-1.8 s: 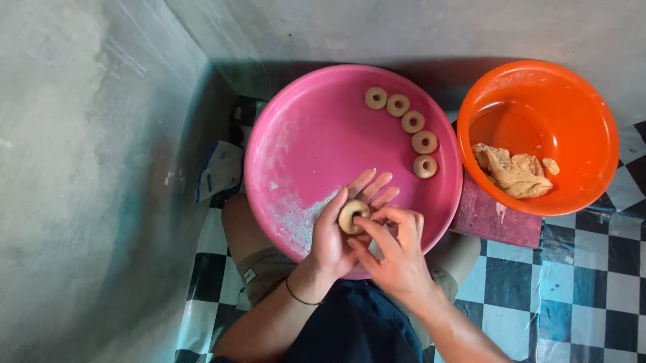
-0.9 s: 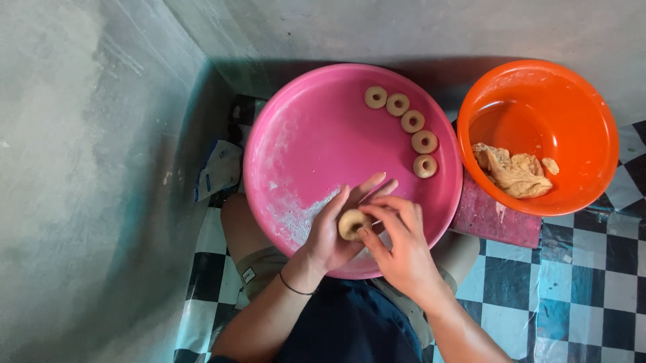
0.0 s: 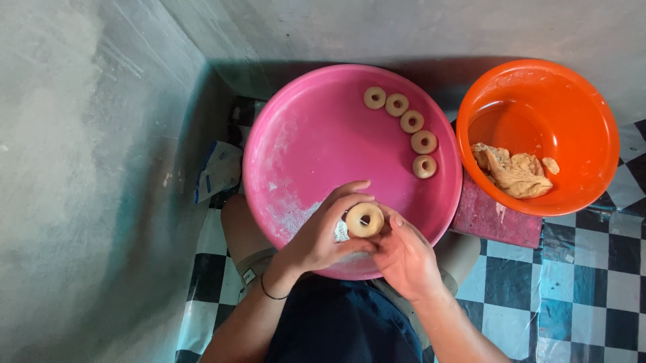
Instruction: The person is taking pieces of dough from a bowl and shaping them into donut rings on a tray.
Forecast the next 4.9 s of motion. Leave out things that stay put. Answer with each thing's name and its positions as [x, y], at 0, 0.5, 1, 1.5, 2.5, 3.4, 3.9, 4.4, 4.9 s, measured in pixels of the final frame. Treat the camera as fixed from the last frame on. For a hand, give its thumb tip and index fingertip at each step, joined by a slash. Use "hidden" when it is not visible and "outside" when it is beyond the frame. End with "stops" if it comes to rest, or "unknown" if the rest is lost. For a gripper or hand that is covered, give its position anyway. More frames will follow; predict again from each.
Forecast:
dough ring: [364, 220] [367, 212] [363, 188] [344, 101] [355, 89] stops
large lump of dough: [517, 173] [517, 173] [517, 173] [517, 173] [517, 173] [472, 153] [508, 168] [509, 171] [526, 174]
left hand: [376, 250]/[373, 197] [380, 238]/[368, 188] [350, 224]/[341, 180] [338, 242]/[340, 214] [295, 152]/[304, 135] [490, 186]/[485, 184] [500, 190]/[494, 187] [499, 192]/[496, 189] [534, 177]/[522, 122]
right hand: [398, 220]/[371, 205] [407, 216]/[378, 198] [350, 188]/[353, 177] [348, 105]/[345, 105] [309, 195]/[301, 161] [484, 164]/[496, 141] [495, 141]/[492, 133] [505, 150]/[501, 145] [515, 156]/[519, 142]

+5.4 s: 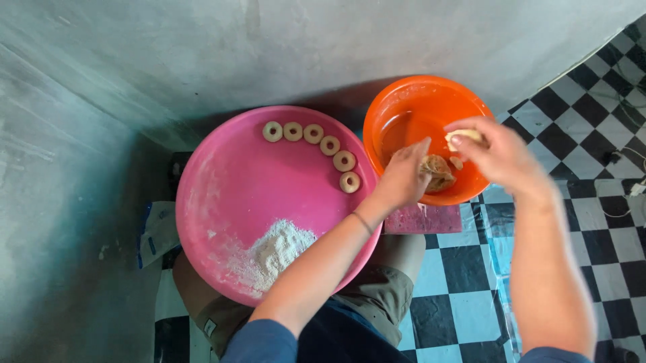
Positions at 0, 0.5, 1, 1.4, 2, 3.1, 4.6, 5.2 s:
piece of dough: [463, 137] [293, 215] [342, 219] [376, 221] [345, 208] hidden [283, 231] hidden
large lump of dough: [437, 172] [421, 179] stops
small dough scrap: [456, 162] [456, 162] [456, 162] [448, 158] [400, 154] hidden hidden hidden
left hand: [424, 176]/[427, 140] [288, 187]/[297, 188] [313, 200]/[328, 183] [377, 209]/[385, 198] [339, 197]/[349, 189] [225, 203]/[265, 173] [276, 209]/[297, 200] [263, 205]/[282, 188]
right hand: [456, 143]/[449, 130] [293, 207]/[285, 180] [310, 193]/[308, 158] [458, 154]/[448, 141] [404, 160]/[405, 148] [224, 259]/[229, 207] [265, 204]/[259, 179] [277, 193]/[277, 160]

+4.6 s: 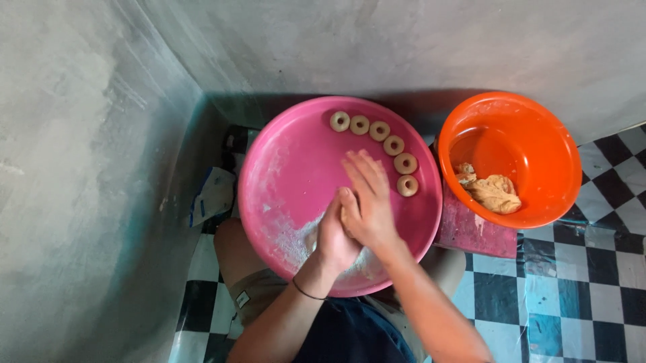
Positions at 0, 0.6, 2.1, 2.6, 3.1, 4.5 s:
piece of dough: [346, 217] hidden [356, 230] [367, 223] [376, 217] [381, 220]
left hand: [336, 195]/[359, 190] [335, 188]/[351, 175] [344, 201]/[358, 225] [324, 188]/[353, 177] [366, 189]/[389, 206] [382, 197]/[389, 201]
right hand: [342, 187]/[341, 161] [349, 179]/[353, 146] [347, 195]/[345, 166] [344, 188]/[353, 154] [465, 163]/[464, 152] [460, 164]/[466, 160]

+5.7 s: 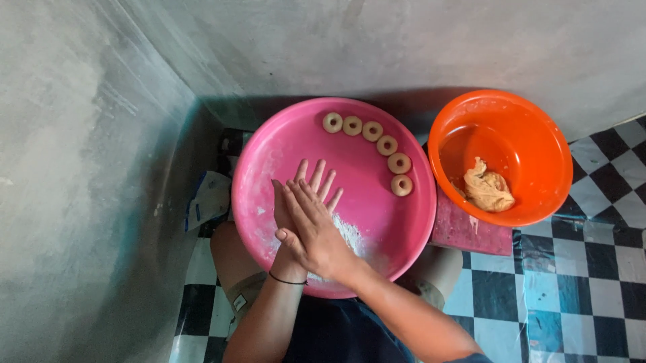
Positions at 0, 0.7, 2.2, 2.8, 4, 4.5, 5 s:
piece of dough: hidden [332, 211] [327, 208] [326, 229] [321, 232] [339, 206] [344, 207]
left hand: [273, 185]/[303, 161] [320, 184]/[328, 173] [311, 184]/[321, 195] [307, 193]/[335, 173] [292, 185]/[326, 160] [337, 189]/[348, 187] [347, 202]/[342, 193]
right hand: [277, 231]/[284, 186] [344, 184]/[343, 158] [326, 175]/[323, 150] [312, 226]/[320, 187] [310, 244]/[323, 195] [380, 172]/[367, 150] [347, 223]/[348, 198]

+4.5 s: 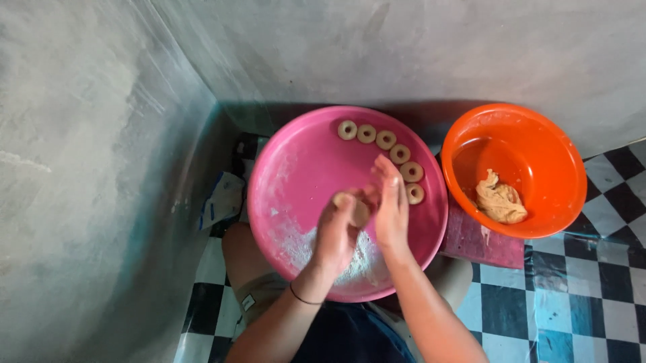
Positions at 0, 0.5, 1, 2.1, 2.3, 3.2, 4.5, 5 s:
piece of dough: [352, 210] [356, 211] [360, 213] [359, 215] [359, 217] [352, 215] [368, 216] [364, 218]
left hand: [351, 193]/[361, 192] [360, 207]/[355, 197] [339, 213]/[341, 202] [361, 221]/[358, 204] [365, 223]/[359, 209] [347, 203]/[362, 208] [349, 213]/[355, 204] [356, 212]/[363, 213]
right hand: [394, 179]/[382, 157] [359, 228]/[360, 202] [383, 220]/[381, 210] [362, 231]/[367, 197] [367, 226]/[370, 207] [358, 225]/[358, 216] [389, 226]/[390, 213] [355, 235]/[353, 228]

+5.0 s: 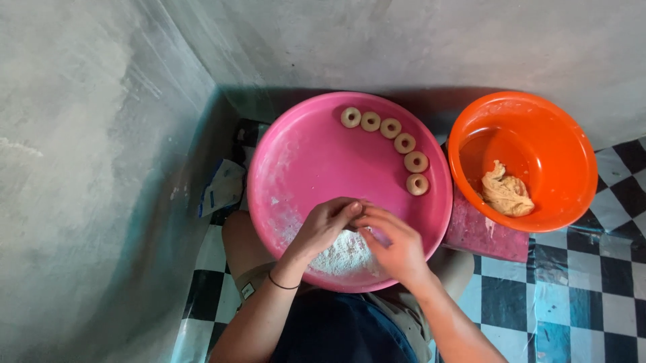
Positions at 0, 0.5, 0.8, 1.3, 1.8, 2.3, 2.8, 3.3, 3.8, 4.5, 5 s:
piece of dough: [366, 211] [362, 214] [365, 212] [366, 209] [362, 213] [361, 218] [368, 211] [367, 215] [366, 219] [357, 223] [357, 213]
left hand: [358, 205]/[365, 206] [365, 212]/[363, 204] [368, 214]/[366, 206] [339, 205]/[343, 194] [363, 214]/[366, 198] [361, 216]/[361, 206] [350, 211]/[357, 204] [361, 205]/[365, 203] [366, 212]/[367, 205] [332, 202]/[338, 193] [364, 207]/[368, 196]
right hand: [356, 229]/[355, 221] [359, 223]/[358, 203] [370, 222]/[370, 206] [398, 220]/[394, 208] [358, 229]/[366, 196] [358, 228]/[358, 209] [388, 219]/[385, 205] [352, 231]/[350, 219] [360, 226]/[359, 209] [378, 244]/[374, 228] [357, 226]/[369, 197]

